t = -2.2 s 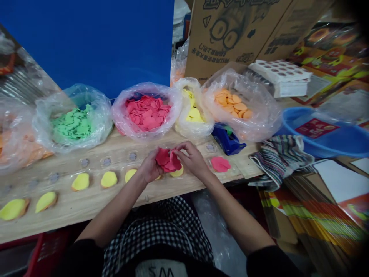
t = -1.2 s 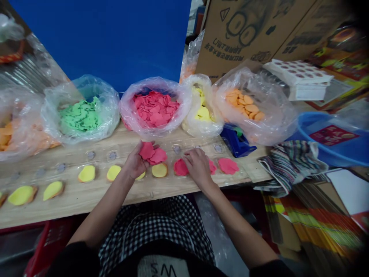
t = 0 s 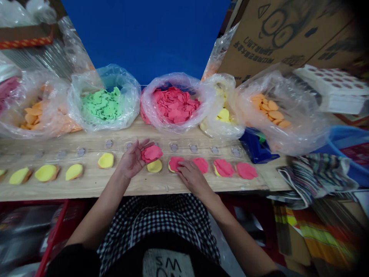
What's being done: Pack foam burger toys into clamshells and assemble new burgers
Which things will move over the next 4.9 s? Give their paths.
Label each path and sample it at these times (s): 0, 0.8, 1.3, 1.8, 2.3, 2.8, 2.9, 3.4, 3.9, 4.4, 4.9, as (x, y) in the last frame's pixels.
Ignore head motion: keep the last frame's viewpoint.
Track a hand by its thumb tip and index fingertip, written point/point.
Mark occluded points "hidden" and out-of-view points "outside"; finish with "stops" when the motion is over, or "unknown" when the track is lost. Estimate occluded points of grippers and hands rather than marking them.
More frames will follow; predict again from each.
small bunch of pink foam slices: (152, 153) (148, 160) (129, 155) (131, 162) stops
pink foam slice: hidden (155, 157) (152, 164) stops
thick bunch of pink foam slices: hidden hidden hidden hidden hidden hidden hidden hidden hidden (175, 111) (161, 99)
left hand: (138, 142)/(150, 140) (144, 156)/(145, 145) (122, 152)/(124, 141) (127, 158)/(130, 149) (127, 160)/(133, 153) (131, 165)/(135, 158) (131, 166)/(136, 159) (151, 133)/(155, 127) (182, 121)/(180, 110) (181, 122)/(180, 117) (168, 95)/(169, 94)
right hand: (178, 172)/(175, 172) (158, 154)/(160, 154) (153, 172)/(152, 174) (154, 176)/(154, 173) (154, 178)/(151, 174) (153, 181)/(151, 174) (153, 182)/(151, 174) (154, 176)/(150, 169) (173, 167)/(168, 164) (177, 162)/(172, 160) (187, 145)/(183, 141)

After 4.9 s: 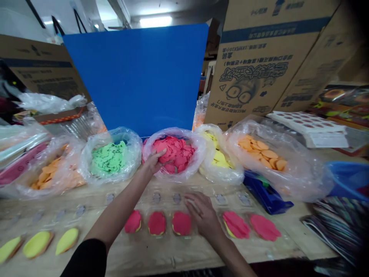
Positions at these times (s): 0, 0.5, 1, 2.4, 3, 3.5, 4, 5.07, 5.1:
thick bunch of pink foam slices: (161, 154) (80, 226) outside outside outside outside outside outside outside
left hand: (166, 151)/(167, 149) (82, 219)/(89, 208) outside outside outside outside outside outside outside
right hand: (188, 202)/(183, 198) (81, 224)/(89, 212) outside unknown

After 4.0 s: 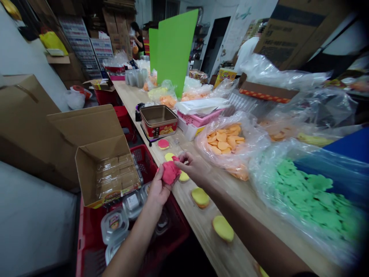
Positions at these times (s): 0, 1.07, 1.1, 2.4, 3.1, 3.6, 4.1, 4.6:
thick bunch of pink foam slices: (170, 172) (174, 178) (173, 178) (168, 187) (174, 180) (172, 182) (169, 188) (176, 188)
pink foam slice: hidden (182, 167) (182, 166) (170, 157) (173, 155) stops
left hand: (163, 166)/(166, 163) (177, 180)/(176, 171) (176, 180)/(175, 172) (169, 185)/(169, 179) (165, 175)/(173, 171) (161, 178)/(169, 175) (158, 183)/(164, 181) (164, 184)/(171, 181)
right hand: (174, 162)/(179, 164) (187, 163)/(189, 163) (187, 162)/(189, 161) (175, 155)/(173, 157) (176, 182)/(181, 179) (187, 171)/(186, 166) (183, 177)/(183, 179) (189, 180)/(188, 180)

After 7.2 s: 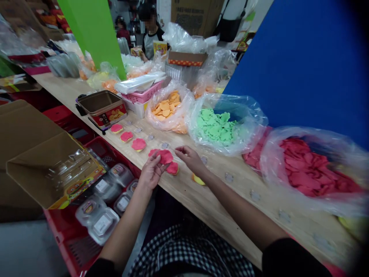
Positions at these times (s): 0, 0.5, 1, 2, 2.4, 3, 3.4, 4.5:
thick bunch of pink foam slices: (165, 157) (206, 166) (198, 172) (202, 174) (202, 176) (198, 175) stops
left hand: (161, 157)/(159, 151) (203, 166)/(205, 160) (199, 173)/(206, 171) (207, 177)/(208, 173) (207, 182)/(207, 179) (215, 125)/(217, 121) (217, 114)/(212, 106) (213, 111)/(217, 109)
right hand: (176, 154)/(175, 152) (212, 168)/(209, 168) (208, 180)/(205, 179) (208, 175)/(209, 171) (209, 177)/(209, 176) (238, 130)/(234, 128) (239, 133)/(236, 132) (237, 135)/(234, 135)

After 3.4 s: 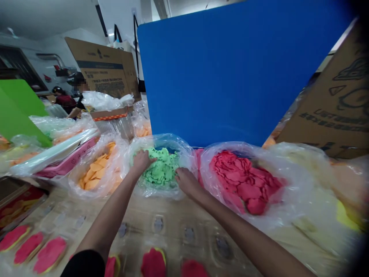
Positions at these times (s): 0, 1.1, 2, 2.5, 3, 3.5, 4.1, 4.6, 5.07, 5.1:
bunch of green foam lettuce pieces: hidden (155, 154) (138, 180) (93, 218) outside outside outside outside outside outside
green foam lettuce piece: hidden hidden (139, 170) (88, 187) outside outside (4, 250) stops
green foam lettuce piece: hidden hidden hidden hidden hidden hidden hidden outside (9, 261) (11, 262)
left hand: (155, 161)/(148, 153) (152, 157)/(156, 153) (140, 171)/(144, 168) (90, 217)/(98, 209) outside outside outside outside outside outside
right hand: (177, 177)/(175, 176) (176, 180)/(175, 180) (146, 174)/(140, 167) (93, 183)/(99, 186) (13, 239)/(13, 240) (13, 242)/(12, 245) outside outside (11, 264)/(12, 263) (13, 266)/(14, 265)

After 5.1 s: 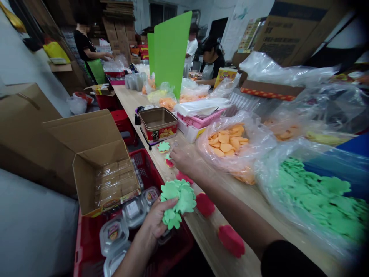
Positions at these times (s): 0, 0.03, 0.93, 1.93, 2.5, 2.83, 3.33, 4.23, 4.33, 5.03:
bunch of green foam lettuce pieces: (177, 202) (177, 201) (183, 199) (183, 216) (201, 230) (182, 224) (200, 228) (206, 223) (206, 225) (241, 258)
green foam lettuce piece: hidden hidden (189, 194) (186, 175) stops
green foam lettuce piece: hidden hidden hidden hidden (209, 200) (213, 203) hidden hidden hidden (224, 210)
green foam lettuce piece: hidden hidden hidden hidden hidden hidden (210, 213) (240, 240) (239, 239) hidden
left hand: (178, 200)/(177, 193) (178, 200)/(177, 193) (185, 197)/(183, 190) (185, 214)/(183, 205) (205, 225)/(197, 205) (185, 226)/(179, 205) (199, 221)/(195, 205) (201, 217)/(201, 206) (203, 218)/(202, 207) (239, 248)/(234, 229)
right hand: (172, 159)/(171, 158) (171, 160)/(171, 160) (195, 197)/(198, 194) (189, 180)/(188, 181) (219, 198)/(217, 196) (218, 195)/(219, 194) (218, 208)/(214, 201) (243, 229)/(242, 226) (242, 233)/(242, 227) (274, 250)/(268, 235)

